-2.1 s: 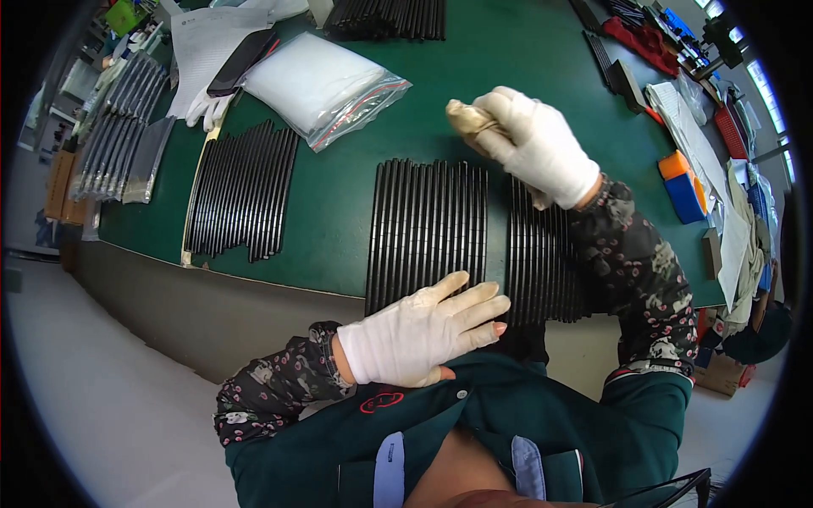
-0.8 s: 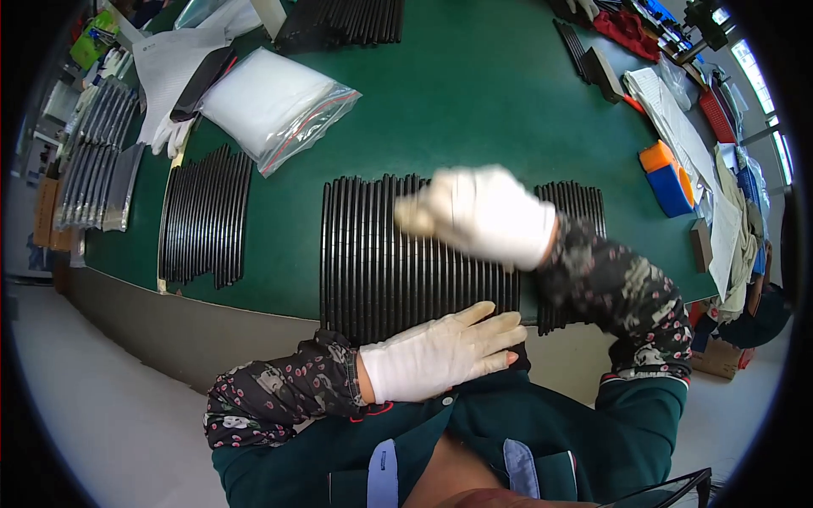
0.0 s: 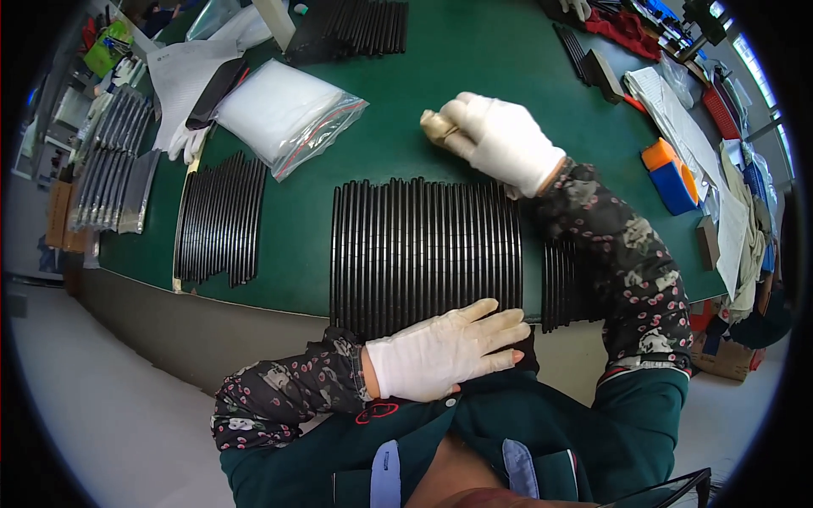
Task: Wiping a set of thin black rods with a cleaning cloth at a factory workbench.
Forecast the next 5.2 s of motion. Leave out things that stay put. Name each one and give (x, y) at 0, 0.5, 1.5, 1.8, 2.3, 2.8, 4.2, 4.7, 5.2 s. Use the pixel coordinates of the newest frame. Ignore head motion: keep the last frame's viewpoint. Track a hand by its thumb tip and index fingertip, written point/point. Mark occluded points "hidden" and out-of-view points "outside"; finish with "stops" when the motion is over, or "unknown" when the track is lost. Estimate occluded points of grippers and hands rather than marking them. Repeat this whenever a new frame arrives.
stained beige cloth: (440, 128) (619, 141) (475, 149) (472, 152) (538, 113) (617, 168) (556, 260) (516, 382) (512, 272)
row of thin black rods: (429, 254) (439, 239) (450, 252) (449, 254) (455, 247) (460, 244) (464, 268) (463, 265) (458, 261)
left hand: (465, 389)/(518, 354) (564, 350)/(604, 304) (497, 382)/(553, 360) (495, 386)/(550, 361) (523, 381)/(578, 349) (518, 352)/(557, 316) (561, 230)/(580, 213) (560, 227)/(586, 213) (564, 225)/(589, 209)
right hand: (444, 141)/(451, 128) (618, 139)/(618, 128) (471, 176)/(482, 172) (465, 176)/(478, 170) (538, 114)/(540, 107) (621, 151)/(604, 140) (562, 285)/(558, 269) (533, 368)/(526, 359) (523, 305)/(513, 292)

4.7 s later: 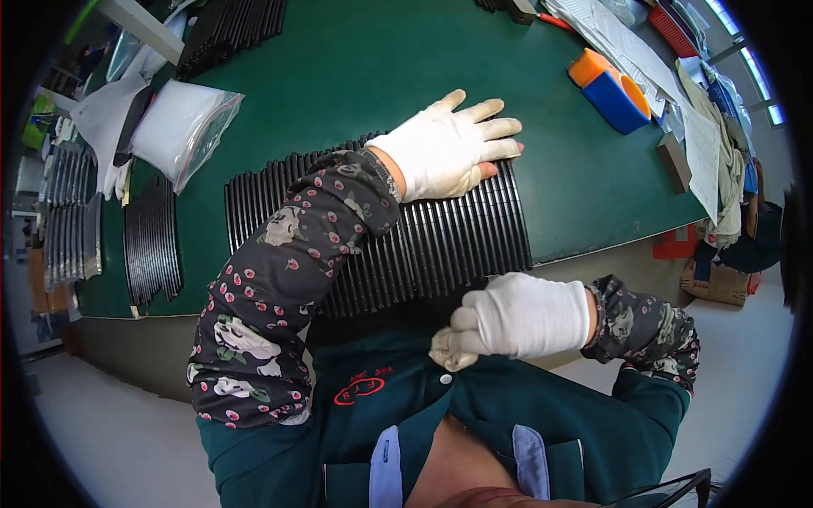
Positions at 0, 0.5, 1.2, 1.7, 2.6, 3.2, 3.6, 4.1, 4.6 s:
stained beige cloth: (450, 349) (414, 227) (396, 205) (344, 268) (309, 216) (249, 275) (256, 287) (261, 325) (303, 319)
row of thin black rods: (381, 229) (376, 225) (369, 225) (376, 224) (365, 221) (369, 212) stops
left hand: (482, 166)/(513, 144) (487, 163)/(515, 140) (431, 158)/(471, 113) (414, 164)/(444, 128) (325, 207)/(346, 151) (329, 194)/(354, 151) stops
right hand: (468, 331)/(455, 322) (438, 262)/(419, 249) (433, 228)/(395, 207) (364, 305)/(351, 288) (343, 235)/(304, 223) (286, 314)/(254, 305) (281, 305)/(264, 293) (293, 341)/(278, 335) (331, 306)/(299, 304)

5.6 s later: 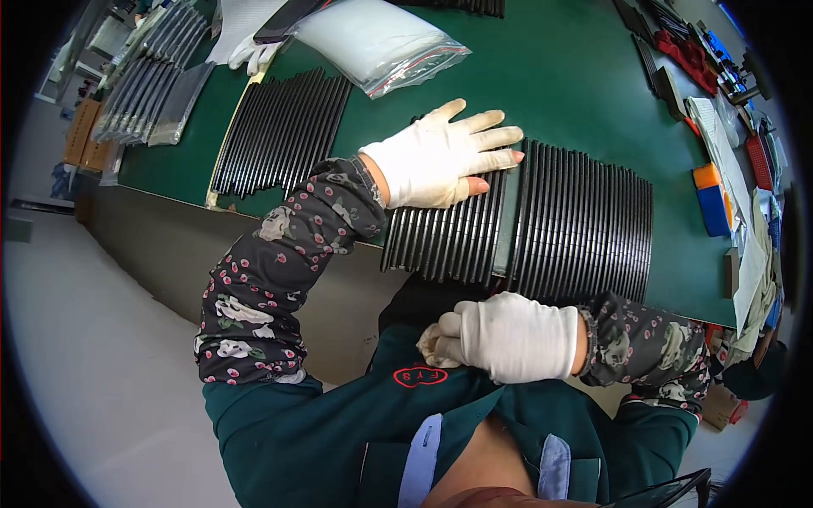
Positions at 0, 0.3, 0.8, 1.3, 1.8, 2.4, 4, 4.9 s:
stained beige cloth: (436, 344) (414, 320) (418, 222) (595, 184) (558, 206) (466, 335) (504, 263) (642, 221)
left hand: (480, 189)/(519, 156) (481, 186)/(520, 155) (479, 188)/(519, 155) (535, 203)/(574, 165) (516, 192)/(551, 152) (511, 189)/(549, 161) (543, 196)/(580, 171) (565, 194)/(605, 166)
right hand: (459, 336)/(437, 322) (435, 314)/(412, 300) (440, 288)/(419, 276) (605, 197)/(587, 156) (564, 222)/(555, 200) (485, 329)/(469, 325) (520, 298)/(508, 286) (644, 268)/(639, 236)

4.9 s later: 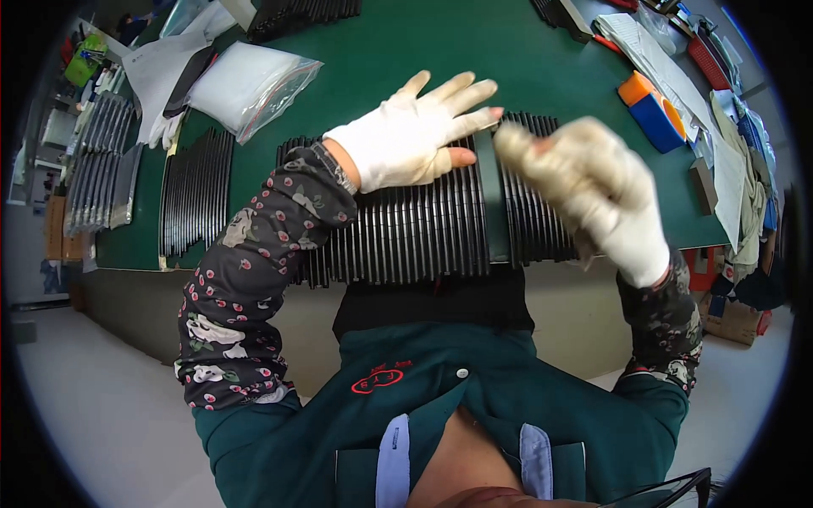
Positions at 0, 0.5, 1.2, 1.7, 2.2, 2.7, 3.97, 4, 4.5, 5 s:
stained beige cloth: (533, 163) (602, 171) (454, 280) (513, 276) (636, 187) (535, 285) (612, 127) (615, 129) (626, 140) (630, 142)
row of thin black rods: (419, 203) (427, 208) (418, 206) (418, 203) (436, 202) (427, 207) stops
left hand: (463, 162)/(499, 118) (492, 199)/(529, 155) (494, 158)/(523, 127) (492, 159)/(524, 125) (527, 204)/(557, 170) (529, 173)/(549, 144) (499, 169)/(532, 140) (498, 171)/(531, 141) (492, 176)/(528, 145) unknown
right hand: (556, 216)/(533, 181) (599, 176)/(584, 143) (484, 298)/(463, 297) (532, 287)/(521, 274) (624, 189)/(612, 159) (542, 301)/(526, 302) (591, 160)/(604, 130) (595, 159)/(609, 131) (625, 162)/(627, 165) (684, 115)/(685, 104)

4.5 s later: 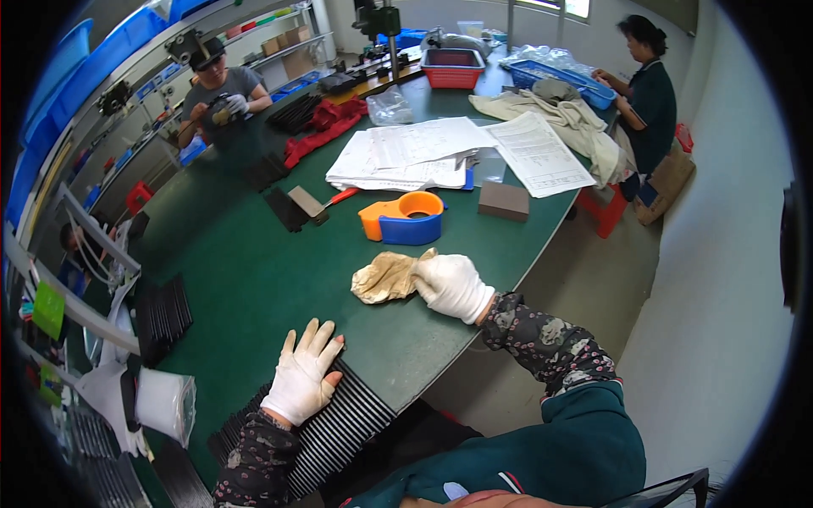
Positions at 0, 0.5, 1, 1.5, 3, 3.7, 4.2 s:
white cloth: hidden hidden hidden hidden (283, 425) (279, 491) (258, 488)
row of thin black rods: (311, 429) (311, 429) (311, 429) (311, 429) (290, 438) (271, 440) (270, 443)
right hand: (416, 277)/(421, 276) (439, 173)/(433, 163) (395, 184)/(394, 173) (368, 190)/(355, 184) (320, 454)/(275, 421) (326, 506)/(268, 498) (289, 498)/(250, 491)

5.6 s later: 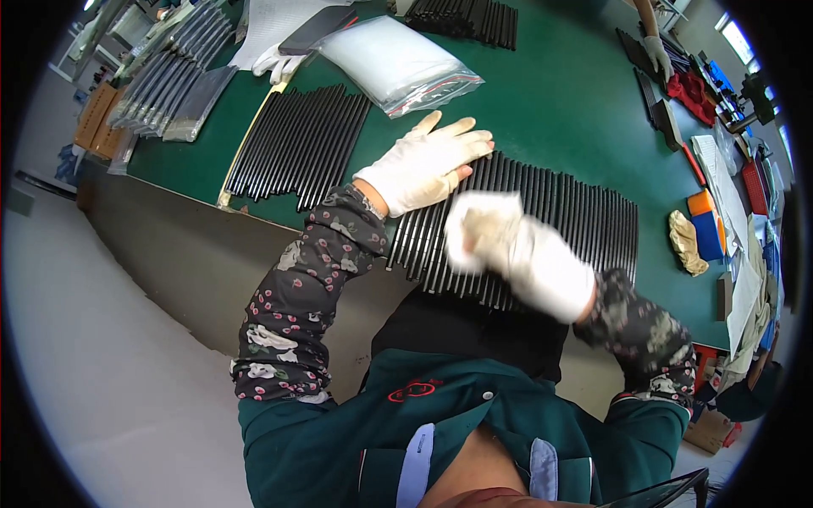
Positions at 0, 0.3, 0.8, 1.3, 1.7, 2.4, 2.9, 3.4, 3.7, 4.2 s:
white cloth: (475, 229) (448, 221) (415, 292) (390, 386) (393, 362) (440, 371) (540, 220) (465, 249) (439, 327) (601, 245)
left hand: (460, 171)/(490, 148) (460, 172)/(489, 149) (473, 174)/(497, 146) (468, 172)/(492, 145) (467, 191)/(491, 157) (455, 194)/(492, 160) (475, 215)/(514, 182) (476, 217)/(514, 183) (476, 216)/(515, 183) (508, 227)/(553, 190)
right hand: (474, 258)/(468, 268) (461, 267)/(439, 250) (444, 321)/(421, 315) (402, 380)/(384, 372) (417, 346)/(391, 336) (466, 341)/(446, 336) (545, 238)/(547, 227) (483, 268)/(480, 256) (449, 326)/(454, 313) (607, 237)/(603, 221)

